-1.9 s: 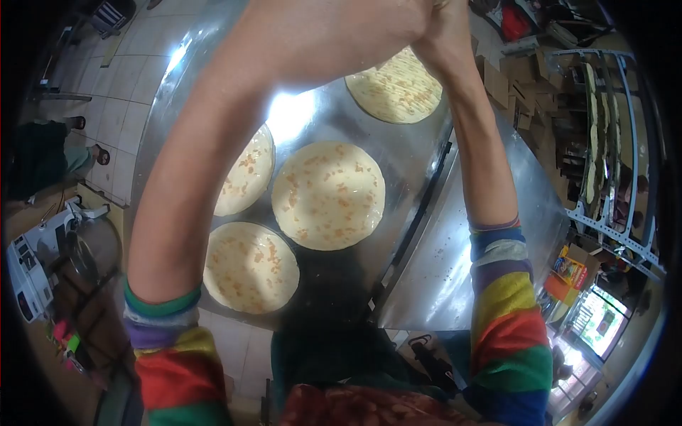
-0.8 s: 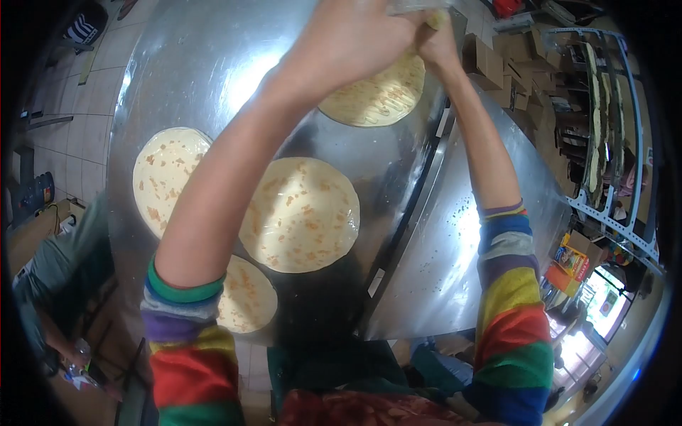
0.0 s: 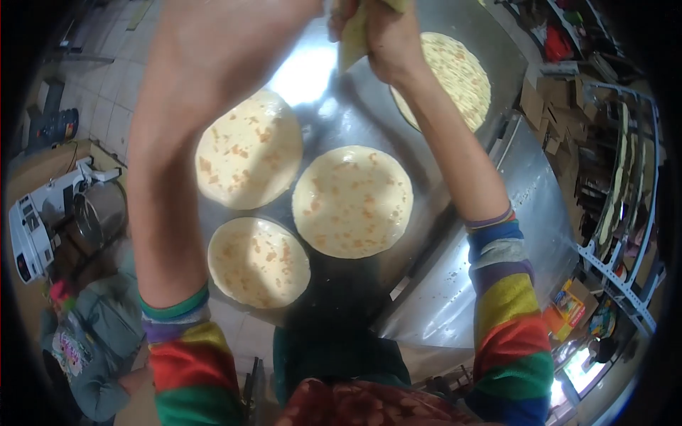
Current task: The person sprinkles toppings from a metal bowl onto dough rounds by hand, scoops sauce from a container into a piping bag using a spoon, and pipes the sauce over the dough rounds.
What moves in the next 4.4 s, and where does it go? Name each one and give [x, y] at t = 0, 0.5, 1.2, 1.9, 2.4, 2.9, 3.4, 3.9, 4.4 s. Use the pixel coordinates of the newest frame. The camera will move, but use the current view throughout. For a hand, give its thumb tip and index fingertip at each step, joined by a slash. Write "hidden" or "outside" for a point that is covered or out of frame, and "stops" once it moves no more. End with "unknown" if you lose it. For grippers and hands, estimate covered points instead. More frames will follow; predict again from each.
clear piping bag of yellow sauce: [360, 23] [236, 42] [235, 62] [182, 69] [195, 85] [207, 106] [171, 104] hidden hidden
left hand: outside [173, 54]/[188, 35] [152, 110]/[154, 82] [131, 118]/[120, 88] [122, 127]/[128, 109] [143, 139]/[137, 114] [121, 144]/[124, 128] [80, 165]/[88, 151] [84, 169]/[90, 159]
right hand: outside/[342, 5] [245, 31]/[238, 42] [265, 46]/[256, 57] [215, 59]/[206, 61] [229, 77]/[220, 75] [236, 93]/[226, 90] [201, 98]/[192, 94] [154, 96]/[140, 94] [137, 109]/[120, 109]

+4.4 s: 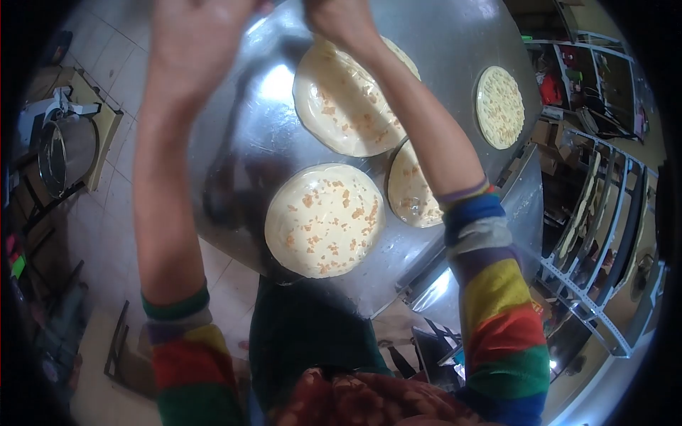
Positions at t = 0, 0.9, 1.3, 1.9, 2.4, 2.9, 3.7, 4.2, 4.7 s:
clear piping bag of yellow sauce: hidden [414, 66] [384, 56] [329, 45] [309, 57] [323, 70] [629, 181] [591, 189] [357, 78]
left hand: outside [375, 59]/[384, 38] [262, 28]/[271, 14] [280, 61]/[299, 36] [257, 56]/[285, 52] [281, 104]/[296, 70] [616, 235]/[609, 229] [614, 261]/[612, 251] [465, 46]/[471, 31]
right hand: outside [385, 64]/[378, 54] [300, 17]/[280, 7] [314, 42]/[296, 34] [300, 45]/[280, 31] [310, 75]/[303, 67] [537, 131]/[543, 109] [524, 131]/[522, 118] outside/[330, 1]

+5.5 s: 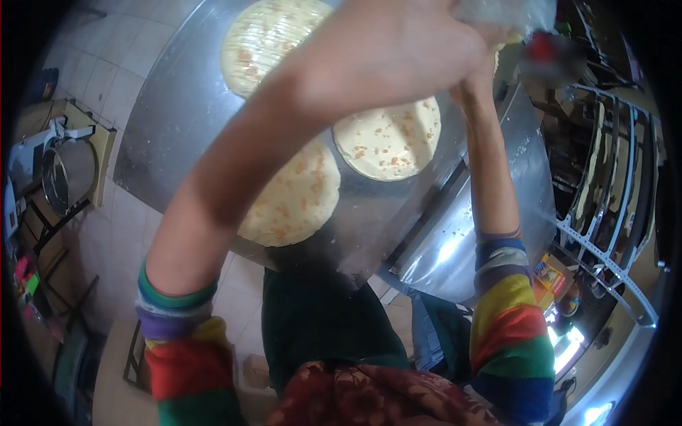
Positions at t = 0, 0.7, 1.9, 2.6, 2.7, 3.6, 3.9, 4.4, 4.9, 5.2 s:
clear piping bag of yellow sauce: [507, 26] [502, 78] [453, 56] [457, 70] [457, 72] [430, 67] [465, 108] [425, 77] [261, 69] [456, 127]
left hand: [497, 31]/[505, 40] [504, 84]/[516, 80] [476, 87]/[494, 63] [453, 69]/[453, 59] [464, 94]/[475, 79] [446, 86]/[458, 70] [446, 134]/[454, 119] [428, 88]/[431, 75] [386, 76]/[381, 54] [446, 143]/[455, 114]
right hand: [458, 15]/[437, 25] [473, 41]/[454, 43] [419, 24]/[408, 11] [378, 27]/[371, 13] [415, 56]/[414, 40] [391, 51]/[383, 40] [435, 93]/[428, 78] [384, 70]/[378, 53] [343, 54]/[331, 49] [430, 108]/[417, 90]

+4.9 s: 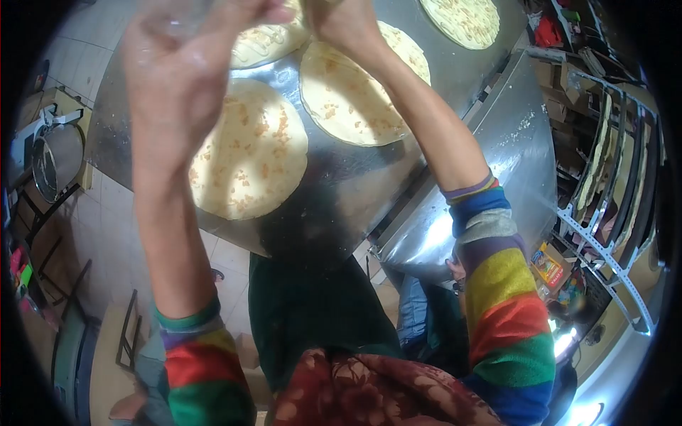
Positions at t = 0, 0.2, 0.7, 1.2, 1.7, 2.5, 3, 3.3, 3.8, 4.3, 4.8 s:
clear piping bag of yellow sauce: [186, 13] [442, 70] [417, 49] [366, 30] [329, 34] [335, 62] [417, 54] [359, 28] [438, 60] [406, 31] [441, 13]
left hand: outside [421, 76]/[432, 39] [369, 68]/[388, 43] [318, 55]/[327, 31] [273, 53]/[285, 20] [280, 88]/[290, 49] [354, 68]/[370, 29] [300, 4]/outside [415, 39]/[434, 28] [383, 21]/[407, 3] outside
right hand: outside [413, 57]/[395, 35] [368, 63]/[375, 39] [348, 40]/[322, 27] [306, 43]/[282, 33] [312, 69]/[300, 55] [395, 52]/[386, 43] [326, 11]/outside [410, 52]/[398, 48] [376, 22]/[361, 15] outside

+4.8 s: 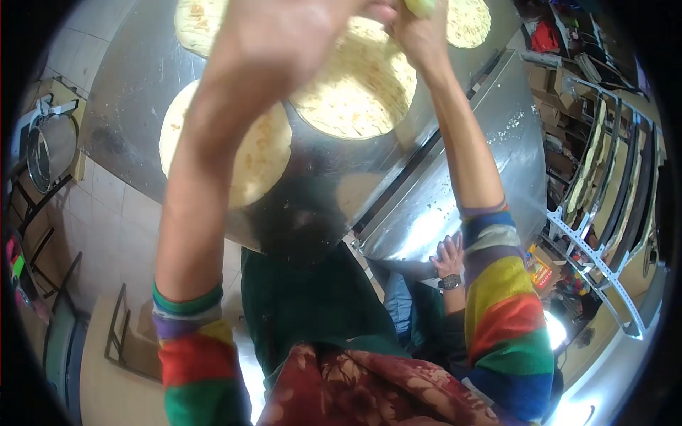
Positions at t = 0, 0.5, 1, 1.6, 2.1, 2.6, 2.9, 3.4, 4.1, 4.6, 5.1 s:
clear piping bag of yellow sauce: [420, 6] [411, 7] [520, 49] [446, 3] [239, 57] [226, 48] [211, 55] [200, 80] [190, 106] [141, 129] [121, 134]
left hand: outside outside [542, 49]/[567, 49] unknown
right hand: outside outside [482, 55]/[472, 57] [383, 6]/[342, 1] [272, 14]/outside [234, 18]/[238, 0] [227, 21]/[227, 8] [206, 19]/[200, 14] [218, 38]/[214, 39] [144, 56]/[143, 65] [131, 68]/[130, 72]

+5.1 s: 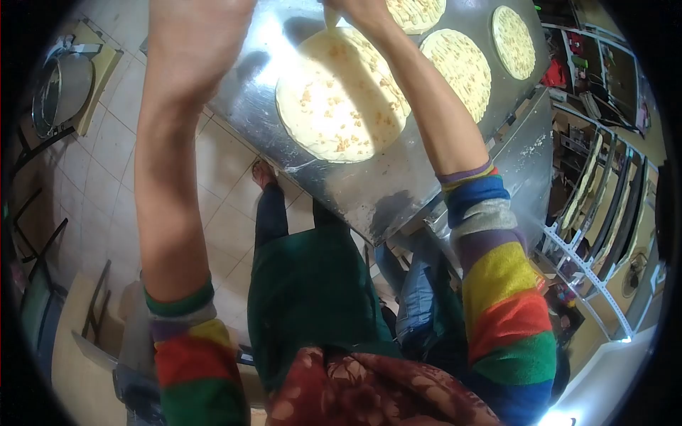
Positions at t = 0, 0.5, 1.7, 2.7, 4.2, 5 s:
clear piping bag of yellow sauce: [331, 16] hidden hidden [374, 98] [291, 67] [289, 102]
left hand: outside outside [258, 20]/outside [315, 121]/[330, 89] [205, 114]/[213, 82] [212, 142]/[221, 110]
right hand: outside outside [296, 1]/[287, 0] [367, 73]/[351, 67] [284, 68]/[278, 58] [288, 85]/[286, 82]

